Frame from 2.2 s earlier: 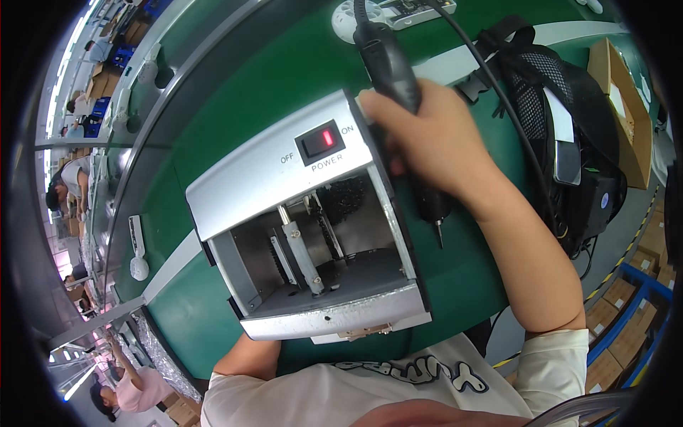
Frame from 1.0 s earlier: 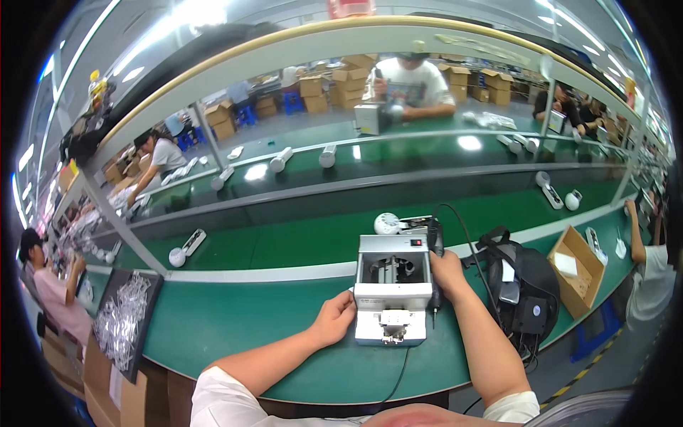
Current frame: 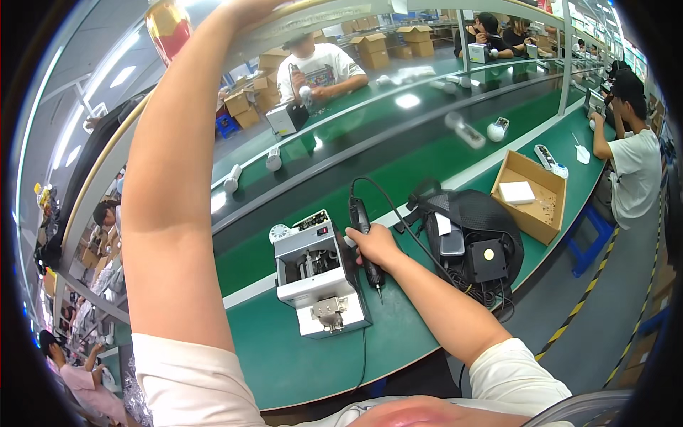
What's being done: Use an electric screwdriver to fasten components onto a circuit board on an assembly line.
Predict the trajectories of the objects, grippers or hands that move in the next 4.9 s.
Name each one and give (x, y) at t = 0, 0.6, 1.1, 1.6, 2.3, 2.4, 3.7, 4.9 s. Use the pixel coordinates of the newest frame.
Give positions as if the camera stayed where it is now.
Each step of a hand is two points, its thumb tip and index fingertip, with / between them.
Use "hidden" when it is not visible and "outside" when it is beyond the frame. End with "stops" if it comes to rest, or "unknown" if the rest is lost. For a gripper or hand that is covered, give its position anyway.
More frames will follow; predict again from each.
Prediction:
black electric screwdriver: (366, 243) (364, 245) (363, 245) (366, 245) (368, 222) (369, 222) hidden (364, 248)
white device with round head and exposed circuit board: (297, 226) (297, 226) (297, 226) (297, 226) (238, 255) (239, 255) (239, 257) (215, 293)
right hand: (345, 232)/(356, 244) (346, 234)/(358, 246) (345, 236)/(356, 247) (346, 231)/(357, 247) (353, 230)/(364, 238) (355, 229)/(364, 238) (362, 231)/(368, 237) (346, 237)/(356, 248)

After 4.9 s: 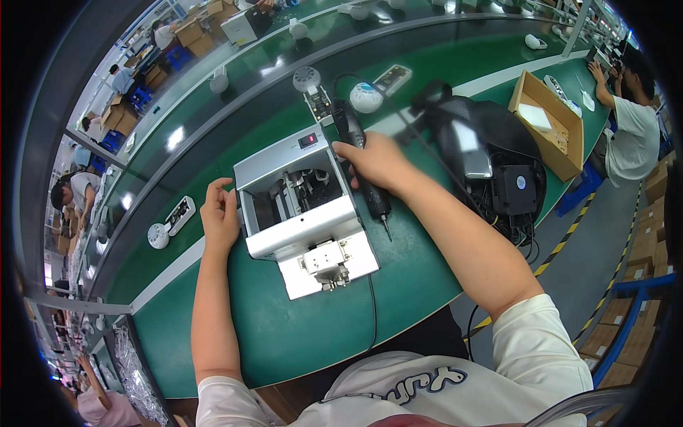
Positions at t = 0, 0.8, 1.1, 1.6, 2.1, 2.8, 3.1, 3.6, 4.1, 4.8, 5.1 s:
black electric screwdriver: (361, 162) (357, 128) hidden hidden hidden hidden hidden (390, 137) (382, 139) (386, 127) (461, 246)
white device with round head and exposed circuit board: (314, 94) (314, 94) (314, 94) (314, 94) (314, 94) (314, 94) (314, 94) (314, 94) (167, 210) (209, 283) (202, 288)
white device with blue-centered round head and circuit board: (379, 89) (379, 89) hidden hidden hidden hidden hidden (223, 192) (179, 235) stops
left hand: (229, 192)/(229, 183) (239, 192)/(235, 184) (227, 195)/(225, 184) (235, 201)/(237, 190) (233, 200)/(227, 185) (206, 168)/(207, 179) (215, 172)/(210, 187) (227, 187)/(206, 176) (192, 199)/(178, 204) (215, 237)/(231, 222) (195, 234)/(200, 216)
right hand: (338, 148)/(349, 163) (342, 142)/(355, 160) (353, 136)/(361, 153) (357, 141)/(359, 147) (356, 148)/(351, 150) (325, 127)/(324, 130) (338, 142)/(331, 137) (355, 141)/(364, 150) (357, 136)/(368, 143) (373, 119)/(366, 134) (459, 189)/(435, 200)

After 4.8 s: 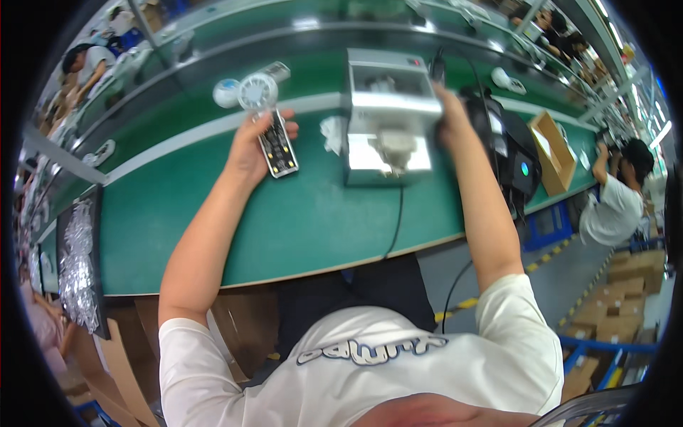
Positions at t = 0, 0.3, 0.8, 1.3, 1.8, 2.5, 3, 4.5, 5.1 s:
black electric screwdriver: (439, 91) (513, 144) (460, 151) (415, 166) (407, 167) (490, 166) (465, 159) (347, 190) (494, 156)
white device with round head and exposed circuit board: (270, 126) (253, 131) (331, 195) (350, 207) (350, 210) (334, 208) (333, 205) (325, 206) (334, 203)
left hand: (261, 110)/(276, 107) (241, 100)/(246, 91) (321, 179)/(318, 142) (332, 190)/(329, 157) (331, 193)/(328, 159) (324, 193)/(319, 163) (324, 192)/(319, 162) (324, 192)/(317, 156) (322, 190)/(318, 157)
right hand: (433, 81)/(419, 90) (525, 105)/(505, 113) (429, 124)/(440, 112) (375, 141)/(400, 117) (387, 141)/(391, 119) (478, 122)/(482, 109) (454, 118)/(468, 111) (348, 165)/(331, 138) (492, 119)/(496, 98)

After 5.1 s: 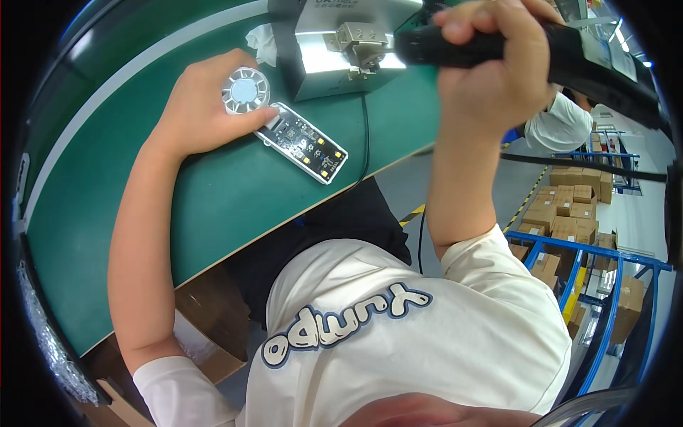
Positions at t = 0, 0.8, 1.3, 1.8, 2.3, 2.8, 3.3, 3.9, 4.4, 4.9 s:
black electric screwdriver: (518, 56) (459, 92) (485, 80) (469, 27) (439, 98) (429, 98) (444, 99) (412, 6) outside (355, 5)
white device with round head and exposed circuit board: (284, 126) (269, 125) (264, 120) (256, 121) (249, 119) (250, 130) hidden hidden hidden hidden
left hand: (262, 113)/(250, 74) (253, 106)/(246, 69) (247, 106)/(241, 69) (244, 99)/(231, 66) (251, 94)/(235, 63) (248, 104)/(231, 73) (82, 70)/(71, 79) (92, 59)/(76, 65) (217, 35)/(217, 27) (211, 56)/(216, 41)
right hand: (524, 16)/outside (426, 74)/(417, 36) (424, 64)/(439, 24) outside (419, 84)/(404, 26) (370, 109)/(361, 63) (456, 78)/(448, 75) outside outside outside

